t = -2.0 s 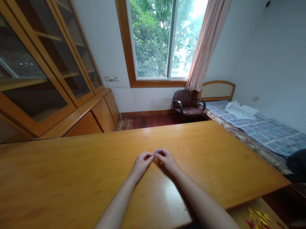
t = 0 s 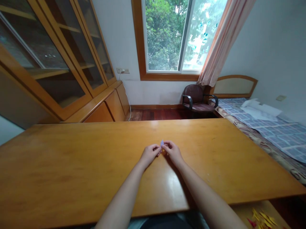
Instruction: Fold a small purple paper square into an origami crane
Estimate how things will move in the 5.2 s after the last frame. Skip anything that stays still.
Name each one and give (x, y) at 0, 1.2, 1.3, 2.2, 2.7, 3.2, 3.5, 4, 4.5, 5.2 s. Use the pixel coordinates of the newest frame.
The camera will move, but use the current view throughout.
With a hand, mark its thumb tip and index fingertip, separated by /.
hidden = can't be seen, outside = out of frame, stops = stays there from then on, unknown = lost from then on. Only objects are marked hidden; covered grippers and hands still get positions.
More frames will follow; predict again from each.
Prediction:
left hand: (162, 148)/(161, 152) (161, 148)/(161, 151) (161, 147)/(161, 149) (161, 148)/(159, 146) (161, 146)/(158, 145) (160, 143)/(158, 142) (159, 145)/(157, 143) (160, 145)/(158, 144) stops

